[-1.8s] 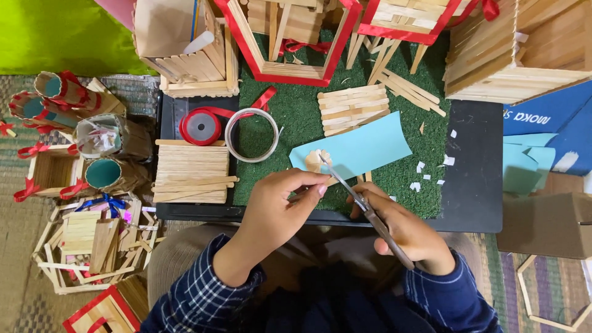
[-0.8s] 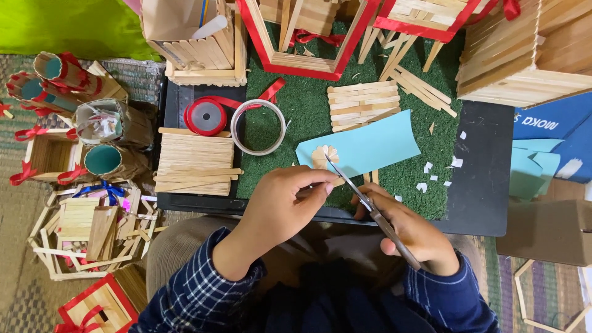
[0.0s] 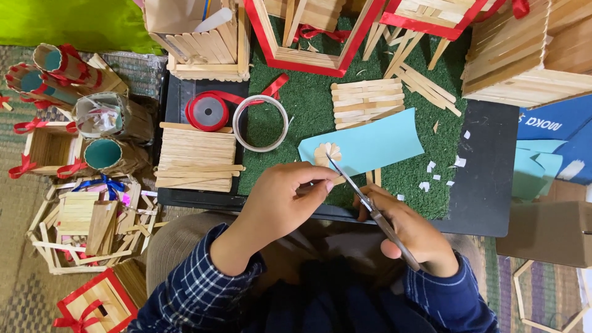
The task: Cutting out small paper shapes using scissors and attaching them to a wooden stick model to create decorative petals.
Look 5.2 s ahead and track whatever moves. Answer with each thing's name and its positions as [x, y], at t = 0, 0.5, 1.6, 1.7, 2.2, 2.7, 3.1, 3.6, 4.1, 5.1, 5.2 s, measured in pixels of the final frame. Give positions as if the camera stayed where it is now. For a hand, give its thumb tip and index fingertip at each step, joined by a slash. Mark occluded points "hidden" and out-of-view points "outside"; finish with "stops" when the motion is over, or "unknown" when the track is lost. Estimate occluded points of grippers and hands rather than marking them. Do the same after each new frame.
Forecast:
large metal scissors: [370, 207] [378, 191] [376, 191] [370, 195] [365, 203] [364, 203] [362, 203] [403, 181] [442, 180] [375, 212] [377, 213]
wooden popsicle stick: [335, 181] [341, 187] [315, 166] [293, 155] [301, 158] [300, 158] [300, 157] [341, 206] [371, 202] [304, 175] [305, 175]
left hand: [325, 182]/[339, 181] [334, 191]/[346, 187] [334, 167]/[338, 161] [309, 153]/[316, 149] [331, 167]/[325, 160] [332, 168]/[326, 160] [330, 167]/[323, 158] [362, 200]/[363, 199] [372, 202]/[373, 166] [322, 171]/[331, 170] [323, 172]/[331, 171]
right hand: [398, 261]/[359, 220] [360, 223]/[362, 206] [357, 220]/[358, 200] [370, 244]/[355, 204] [387, 251]/[343, 212] [386, 253]/[344, 216] [379, 255]/[349, 217] [377, 198]/[368, 196] [403, 193]/[397, 194] [396, 253]/[357, 224] [402, 254]/[354, 227]

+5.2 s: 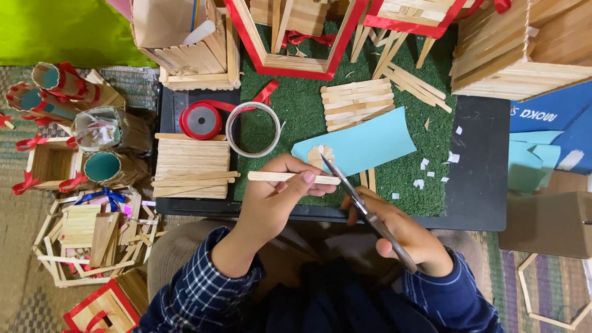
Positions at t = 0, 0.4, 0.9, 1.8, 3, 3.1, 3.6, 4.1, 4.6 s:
large metal scissors: [367, 212] [366, 213] [362, 213] [362, 215] [422, 181] [414, 183] [373, 199] [362, 206] [359, 206]
wooden popsicle stick: [293, 178] [293, 177] [291, 175] [290, 175] [360, 213] [360, 210] [326, 175] [339, 188] [336, 188]
left hand: [311, 174]/[319, 172] [310, 175]/[318, 177] [307, 172]/[313, 176] [306, 173]/[314, 175] [336, 185]/[351, 170] [349, 206]/[364, 187] [332, 179]/[317, 141] [345, 195]/[334, 155] [342, 190]/[334, 163]
right hand: [391, 252]/[347, 227] [385, 253]/[351, 227] [378, 256]/[351, 228] [386, 260]/[350, 229] [387, 196]/[387, 196] [383, 198]/[384, 199] [366, 241]/[356, 205] [372, 250]/[338, 190] [365, 248]/[339, 191]

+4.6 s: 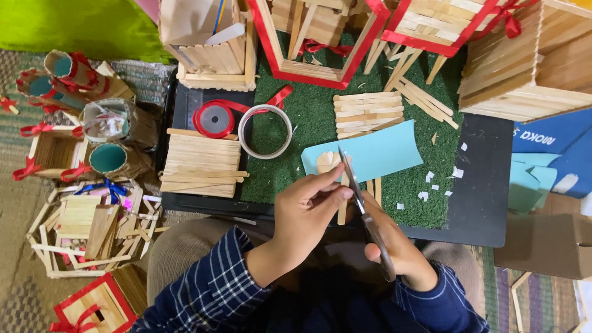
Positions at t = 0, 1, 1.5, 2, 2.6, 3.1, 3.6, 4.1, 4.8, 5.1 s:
large metal scissors: [364, 212] [363, 215] [362, 214] [361, 213] [358, 206] [359, 208] [359, 217] [360, 218] [352, 233] [345, 235]
wooden popsicle stick: [344, 192] [344, 193] [341, 192] [340, 191] [337, 185] [337, 187] [338, 194] [342, 200] [327, 161] [329, 164]
left hand: [349, 196]/[344, 168] [348, 194]/[346, 170] [347, 194]/[344, 170] [345, 191]/[341, 167] [339, 180]/[337, 156] [343, 179]/[335, 158] [345, 188]/[336, 166] [348, 195]/[344, 167] [342, 174]/[345, 154] [331, 182]/[339, 167]
right hand: [371, 252]/[343, 197] [370, 257]/[343, 194] [373, 254]/[347, 225] [373, 252]/[349, 228] [364, 231]/[351, 229] [350, 219]/[355, 233] [349, 225]/[350, 243] [373, 238]/[350, 215] [348, 266]/[341, 243] [329, 268]/[343, 252]

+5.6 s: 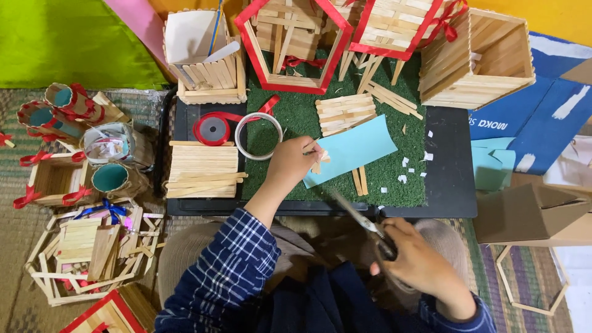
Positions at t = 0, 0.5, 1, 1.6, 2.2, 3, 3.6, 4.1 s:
large metal scissors: [374, 229] [426, 182] [372, 155] [413, 149] [356, 176] [349, 181] stops
wooden popsicle stick: [313, 152] [305, 132] [347, 167] [357, 157] [284, 136] [304, 150] stops
left hand: [318, 155]/[319, 153] [308, 139]/[318, 127] [342, 173]/[345, 166] [334, 175]/[334, 157] [293, 136]/[291, 132] [318, 150]/[315, 149] [318, 152]/[317, 150] [320, 147]/[318, 146]
right hand: [365, 269]/[384, 259] [397, 198]/[395, 188] [351, 165]/[349, 166] [386, 154]/[386, 157] [356, 207]/[342, 187] [361, 210]/[338, 197] [362, 212]/[341, 199] [361, 210]/[347, 199]

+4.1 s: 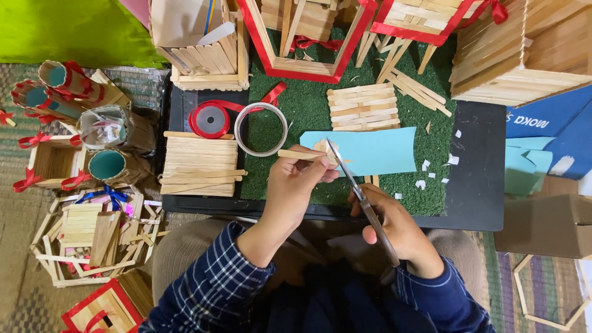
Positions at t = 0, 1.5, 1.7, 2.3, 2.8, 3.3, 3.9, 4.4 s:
wooden popsicle stick: [311, 157] [313, 169] [313, 170] [311, 167] [311, 169] [307, 168] [304, 165] [315, 175]
left hand: [328, 159]/[326, 157] [332, 161]/[326, 168] [330, 161]/[325, 166] [329, 161]/[323, 166] [333, 166]/[327, 167] [331, 167]/[325, 166] [327, 167]/[322, 166] [332, 170]/[325, 174]
right hand: [370, 242]/[356, 216] [374, 243]/[343, 203] [370, 246]/[343, 204] [361, 241]/[347, 209] [385, 250]/[340, 213] [378, 254]/[346, 218] [373, 254]/[351, 219] [378, 253]/[339, 214]

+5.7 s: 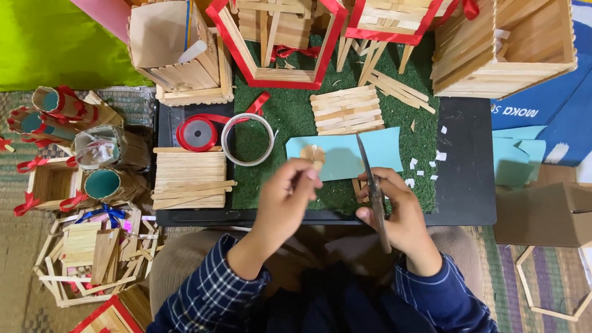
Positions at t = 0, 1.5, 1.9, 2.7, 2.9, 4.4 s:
large metal scissors: [374, 191] [347, 204] [349, 207] [348, 208] [348, 209] [343, 212]
wooden popsicle stick: [314, 168] [313, 174] [317, 177] [319, 180] [318, 181] [309, 186]
left hand: [311, 171]/[319, 170] [317, 178]/[323, 171] [318, 184]/[324, 175] [318, 188]/[326, 183] [315, 188]/[323, 182] [303, 189]/[312, 186]
right hand: [352, 213]/[359, 200] [356, 251]/[335, 217] [361, 253]/[334, 219] [361, 254]/[334, 220] [362, 252]/[337, 221] [366, 257]/[337, 228]

